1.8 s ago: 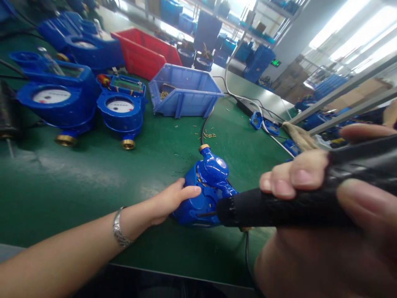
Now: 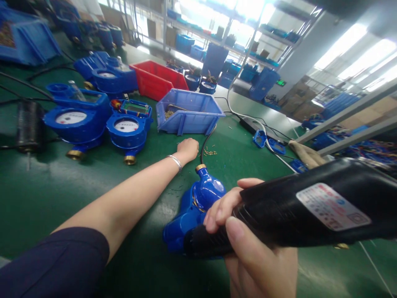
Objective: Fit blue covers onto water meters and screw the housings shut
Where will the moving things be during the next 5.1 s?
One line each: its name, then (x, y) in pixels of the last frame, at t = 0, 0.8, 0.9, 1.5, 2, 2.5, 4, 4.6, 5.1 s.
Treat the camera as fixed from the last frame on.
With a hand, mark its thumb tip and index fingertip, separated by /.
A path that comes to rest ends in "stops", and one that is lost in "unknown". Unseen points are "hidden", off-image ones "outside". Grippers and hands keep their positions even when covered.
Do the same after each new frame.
black electric screwdriver: (292, 211) (274, 215) (273, 217) (306, 203) (283, 156) (255, 167) (285, 209) (286, 235) (286, 235)
blue water meter: (194, 210) (194, 210) (194, 210) (198, 223) (193, 222) (190, 218) (204, 218) (219, 234) (209, 234)
left hand: (202, 151)/(199, 147) (197, 205)/(192, 211) (196, 206)/(191, 213) (192, 208)/(188, 192) (191, 222)/(195, 205) (194, 226)/(198, 202) (190, 229)/(188, 215) (222, 194)/(225, 192) (242, 208)/(236, 203)
right hand: (229, 214)/(245, 185) (228, 214)/(244, 185) (226, 217)/(242, 186) (321, 188)/(342, 166) (233, 157)/(257, 153) (221, 168)/(237, 161) (270, 191)/(280, 190) (245, 245)/(256, 248) (282, 240)/(286, 248)

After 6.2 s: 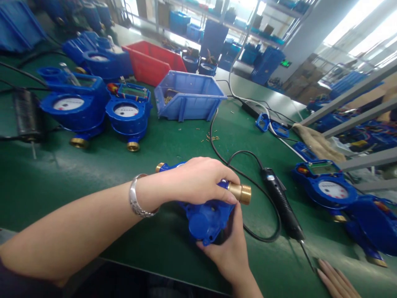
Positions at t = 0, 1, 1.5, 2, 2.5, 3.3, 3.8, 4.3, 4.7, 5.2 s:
blue water meter: (206, 207) (214, 211) (214, 204) (213, 201) (219, 210) (214, 212) (220, 208) (192, 180) (168, 165) (169, 156)
left hand: (235, 198)/(238, 186) (225, 203)/(234, 192) (215, 189)/(223, 178) (218, 185)/(220, 174) (228, 204)/(237, 193) (186, 248)/(182, 246) (208, 220)/(220, 209) (189, 178)/(191, 164) (162, 158)/(163, 159) (177, 181)/(182, 169)
right hand: (199, 234)/(232, 197) (211, 240)/(240, 187) (205, 233)/(234, 179) (201, 235)/(231, 176) (216, 244)/(237, 181) (240, 231)/(242, 190) (241, 217)/(241, 185) (253, 198)/(238, 166) (168, 203)/(181, 164) (190, 206)/(186, 169)

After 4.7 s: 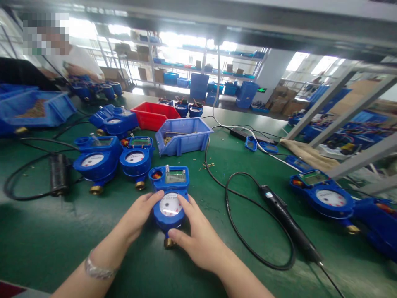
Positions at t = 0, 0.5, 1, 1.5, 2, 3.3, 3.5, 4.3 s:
blue water meter: (169, 199) (170, 191) (166, 171) (165, 163) (165, 167) stops
blue water meter: (324, 197) (324, 197) (324, 197) (324, 197) (324, 197) (303, 213) (238, 223) (208, 216)
left hand: (164, 193)/(165, 194) (179, 213)/(181, 200) (172, 190)/(175, 177) (169, 179)/(172, 167) (196, 206)/(190, 195) (206, 209)/(201, 197) (214, 212)/(202, 184) (205, 209)/(196, 189)
right hand: (172, 235)/(180, 195) (192, 236)/(185, 199) (216, 235)/(208, 208) (220, 237)/(211, 213) (297, 223)/(291, 208) (310, 207)/(311, 199) (246, 217)/(245, 203) (243, 150)/(246, 147)

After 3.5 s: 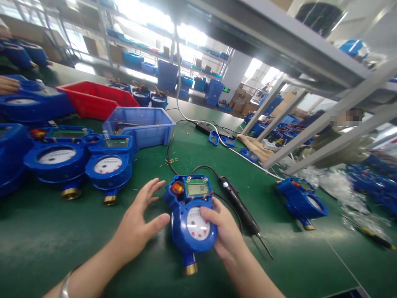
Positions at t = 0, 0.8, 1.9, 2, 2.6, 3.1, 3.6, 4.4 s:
blue water meter: (192, 215) (163, 216) (162, 227) (161, 227) (154, 209) (154, 209) (154, 209) (161, 232)
blue meter cover with window: (213, 137) (213, 137) (229, 175) (225, 193) (204, 249) (203, 231) (199, 233) (183, 196)
left hand: (166, 209)/(157, 181) (158, 208)/(151, 186) (151, 205)/(141, 178) (152, 207)/(142, 177) (206, 254)/(212, 202) (179, 220)/(181, 212) (207, 291)/(191, 217) (136, 179)/(153, 184)
right hand: (199, 209)/(202, 194) (206, 143)/(209, 139) (227, 189)/(227, 184) (231, 207)/(227, 199) (189, 244)/(174, 253) (219, 222)/(185, 229) (216, 226)/(183, 231) (177, 213)/(185, 182)

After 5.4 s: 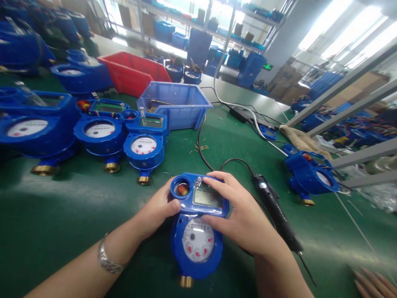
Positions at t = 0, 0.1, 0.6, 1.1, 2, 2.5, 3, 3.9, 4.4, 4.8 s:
blue water meter: (197, 228) (198, 228) (197, 227) (198, 226) (209, 207) (199, 227) (191, 221) (196, 217) (182, 209) (186, 202)
blue meter cover with window: (200, 194) (200, 194) (199, 194) (199, 196) (212, 232) (198, 257) (172, 254) (177, 246) (161, 236) (164, 231)
left hand: (182, 199)/(192, 181) (188, 209)/(193, 181) (189, 203)/(192, 180) (196, 202)/(190, 182) (194, 242)/(194, 173) (165, 221)/(167, 188) (183, 221)/(190, 221) (188, 211)/(188, 210) (178, 204)/(187, 204) (176, 199)/(185, 199)
right hand: (202, 216)/(199, 180) (203, 216)/(199, 180) (202, 218)/(198, 184) (212, 171)/(198, 183) (229, 247)/(226, 181) (219, 250)/(221, 221) outside/(217, 254) (200, 229)/(195, 221) (191, 205)/(174, 197) (204, 146)/(206, 142)

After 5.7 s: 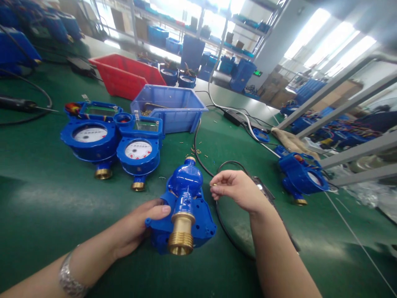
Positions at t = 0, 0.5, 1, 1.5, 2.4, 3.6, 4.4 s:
black electric screwdriver: (265, 192) (265, 192) (265, 192) (265, 192) (265, 192) (265, 192) (315, 199)
blue water meter: (183, 209) (182, 210) (181, 208) (181, 208) (183, 208) (180, 210) (184, 217)
blue meter cover with window: (161, 242) (161, 240) (161, 241) (160, 241) (162, 243) (159, 243) (160, 251)
right hand: (210, 187)/(212, 185) (200, 203)/(203, 201) (218, 234)/(213, 229) (209, 242)/(211, 234) (210, 159)/(212, 161) (173, 249)/(183, 239) (305, 194)/(320, 181)

